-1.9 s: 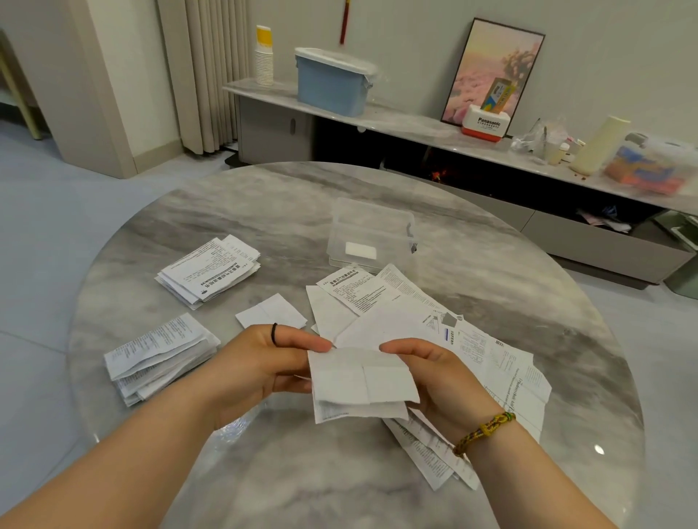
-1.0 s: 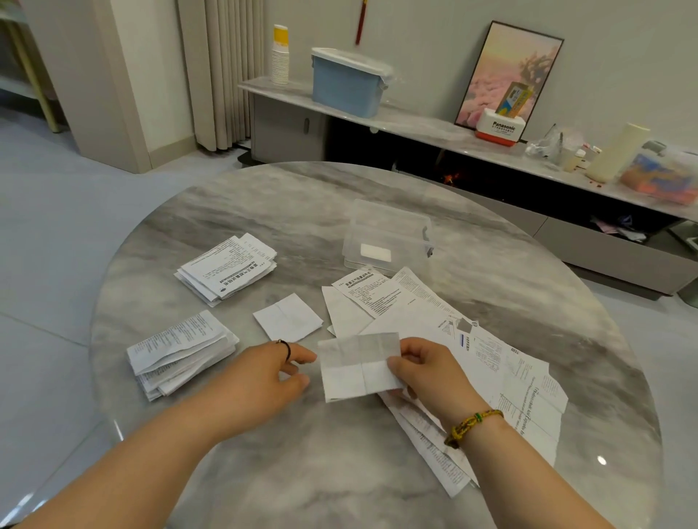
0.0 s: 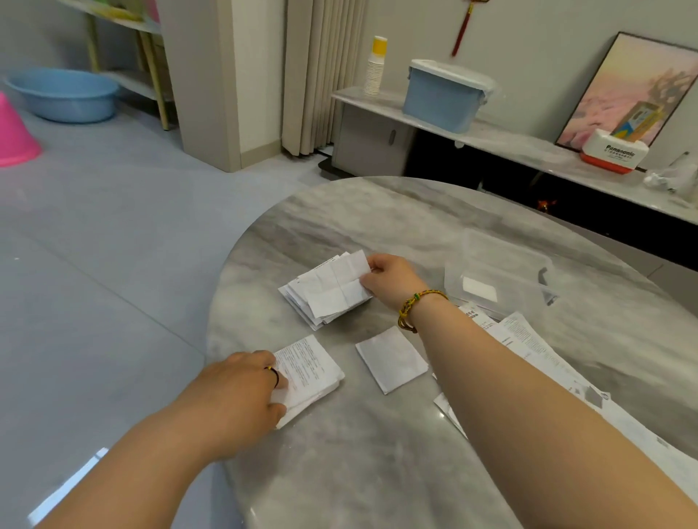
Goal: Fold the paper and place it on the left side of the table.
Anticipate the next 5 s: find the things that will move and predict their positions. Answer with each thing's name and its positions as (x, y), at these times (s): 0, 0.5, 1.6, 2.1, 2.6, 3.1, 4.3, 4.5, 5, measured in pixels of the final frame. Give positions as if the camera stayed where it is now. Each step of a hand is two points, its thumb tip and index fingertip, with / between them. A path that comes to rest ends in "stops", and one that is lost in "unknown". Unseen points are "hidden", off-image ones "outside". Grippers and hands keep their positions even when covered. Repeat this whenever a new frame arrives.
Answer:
creased white paper leaflet: (333, 284) (316, 311) (287, 377) (307, 381) stops
wide leaflet with black title: (643, 445) (643, 445) (643, 445) (643, 445) (643, 445) (580, 463) (603, 468) (595, 507) (537, 464)
left hand: (297, 379)/(306, 349) (286, 395)/(298, 348) (262, 381)/(286, 351) (361, 390)/(405, 367) (465, 460)/(469, 398) (467, 459)/(467, 398) (455, 403)/(499, 415) (446, 405)/(482, 415) (442, 385)/(448, 366)
right hand: (369, 276)/(352, 271) (345, 305)/(339, 303) (330, 345)/(339, 314) (452, 369)/(445, 348) (551, 423)/(574, 388) (578, 423)/(572, 432) (551, 431)/(551, 425) (548, 436)/(565, 443) (527, 439)/(517, 443)

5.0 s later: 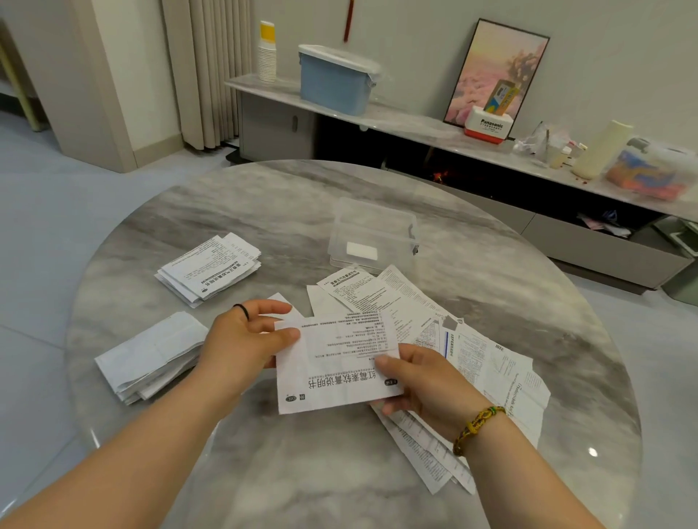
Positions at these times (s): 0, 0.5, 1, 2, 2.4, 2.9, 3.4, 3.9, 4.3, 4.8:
wide leaflet with black title: (337, 361) (315, 333) (237, 254) (204, 262) (201, 263) (208, 263) stops
long leaflet with black header: (363, 292) (363, 292) (363, 292) (363, 292) (363, 292) (363, 292) (363, 292) (363, 292) (363, 302) (352, 342)
left hand: (296, 327)/(293, 307) (232, 297)/(242, 298) (179, 339)/(189, 300) (175, 338)/(197, 302) (177, 336)/(197, 300) (223, 329)/(230, 303) (304, 368)/(315, 329) (306, 369)/(316, 334) (304, 362)/(313, 332) (308, 325)/(323, 322)
right hand: (368, 357)/(357, 360) (359, 329)/(347, 325) (285, 254)/(268, 252) (231, 255)/(232, 246) (228, 246)/(245, 225) (293, 258)/(293, 252) (406, 312)/(410, 303) (376, 297)/(388, 284) (389, 278)/(384, 281) (384, 330)/(386, 334)

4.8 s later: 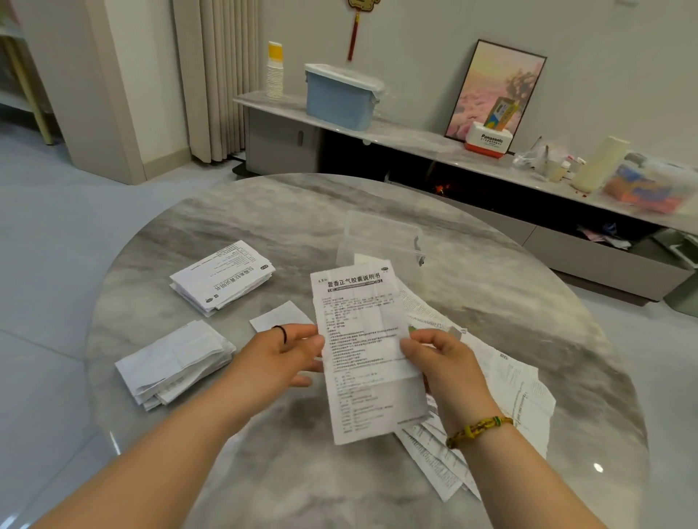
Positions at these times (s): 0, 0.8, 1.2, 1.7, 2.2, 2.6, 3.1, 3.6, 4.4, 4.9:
long leaflet with black header: (366, 349) (365, 379) (344, 380) (337, 370) (332, 369) (304, 309) (228, 266) (219, 275) stops
left hand: (322, 333)/(337, 330) (321, 367)/(339, 365) (315, 350)/(321, 333) (308, 346)/(310, 325) (296, 344)/(300, 335) (215, 332)/(228, 321) (188, 344)/(210, 325) (195, 339)/(210, 322) (219, 327)/(231, 307) (295, 351)/(313, 329)
right hand: (395, 339)/(398, 342) (378, 358)/(370, 356) (363, 360)/(351, 362) (361, 371)/(356, 380) (355, 372)/(352, 372) (325, 321)/(322, 314) (248, 276)/(249, 271) (239, 278)/(242, 268) (280, 275)/(287, 268) (399, 334)/(402, 320)

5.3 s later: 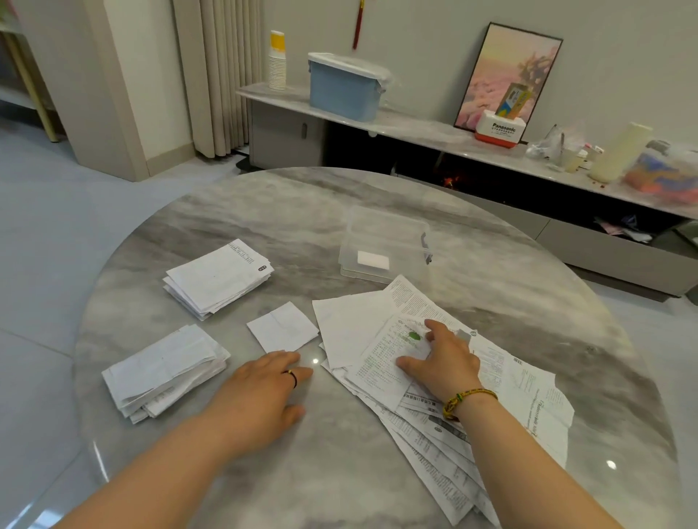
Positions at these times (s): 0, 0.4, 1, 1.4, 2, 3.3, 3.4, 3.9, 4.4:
small leaflet with green logo: (390, 358) (394, 363) (372, 413) (366, 391) (375, 398) (280, 327) stops
left hand: (313, 388)/(323, 344) (317, 379)/(329, 341) (362, 381)/(357, 400) (351, 371)/(365, 374) (338, 383)/(360, 382) (244, 404)/(272, 380) (247, 404)/(271, 382) (268, 408)/(272, 381) (331, 397)/(335, 350)
right hand: (394, 351)/(423, 313) (413, 341)/(419, 313) (393, 374)/(394, 354) (371, 376)/(385, 396) (382, 368)/(367, 360) (310, 316)/(306, 309) (307, 316)/(308, 310) (308, 310)/(324, 296) (437, 350)/(454, 347)

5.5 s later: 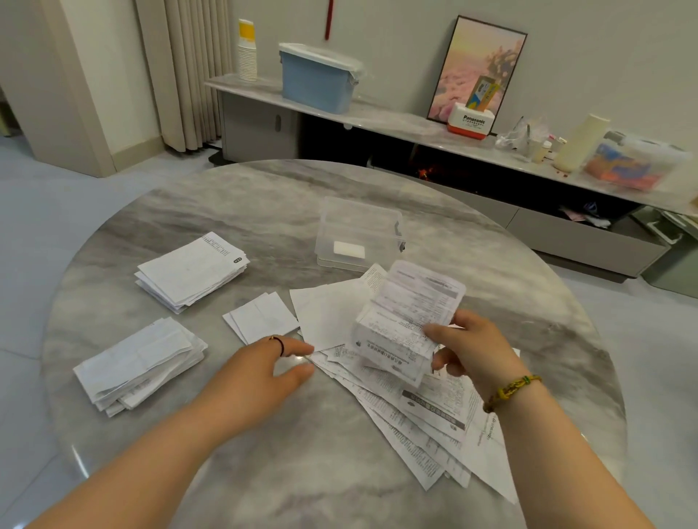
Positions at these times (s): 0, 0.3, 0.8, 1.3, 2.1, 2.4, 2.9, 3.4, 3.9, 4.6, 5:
leaflet with printed border: (406, 322) (335, 370) (330, 356) (334, 366) (299, 322) (234, 273) (186, 255) (163, 258) (103, 338) (125, 352) (131, 354)
left hand: (313, 353)/(322, 343) (306, 336)/(325, 348) (293, 353)/(311, 351) (292, 354)/(306, 351) (214, 316)/(223, 310) (172, 341)/(183, 316) (140, 349)/(165, 324) (110, 367)/(125, 320) (78, 396)/(104, 320) (124, 364)/(122, 324) (136, 335)/(128, 305)
right hand: (420, 328)/(418, 322) (357, 366)/(350, 362) (349, 363)/(336, 357) (367, 324)/(342, 333) (334, 329)/(326, 326) (275, 280)/(265, 277) (237, 253)/(219, 252) (219, 260)/(206, 257) (179, 336)/(173, 336) (172, 340)/(192, 334) (220, 320)/(226, 315)

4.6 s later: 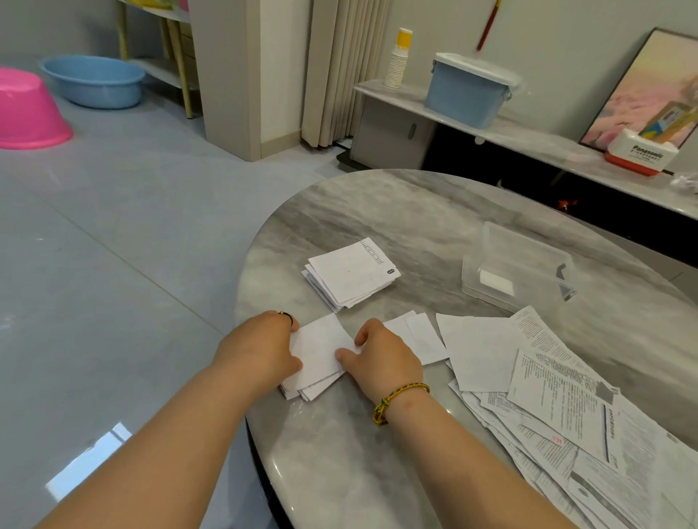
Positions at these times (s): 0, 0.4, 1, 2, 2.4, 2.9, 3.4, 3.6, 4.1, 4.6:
leaflet with printed border: (317, 348) (330, 355) (330, 355) (330, 355) (330, 355) (330, 355) (330, 355) (330, 355) (330, 355) hidden
leaflet with blue stripe: (565, 404) (565, 404) (565, 404) (560, 394) (510, 406) (520, 433) (499, 420) (499, 428) (439, 371) (321, 341)
left hand: (297, 352)/(295, 312) (314, 330)/(305, 298) (437, 396)/(448, 370) (482, 404)/(479, 374) (484, 382)/(512, 410) (478, 403)/(523, 419) (458, 392)/(495, 392) (481, 407)/(507, 395) (324, 380)/(313, 301) (298, 396)/(287, 300)
right hand: (339, 341)/(353, 339) (384, 334)/(386, 329) (578, 413)/(568, 399) (598, 392)/(614, 405) (538, 424)/(559, 442) (531, 418)/(541, 423) (525, 415)/(523, 426) (517, 431)/(519, 438) (466, 381)/(463, 379) (348, 337)/(344, 337)

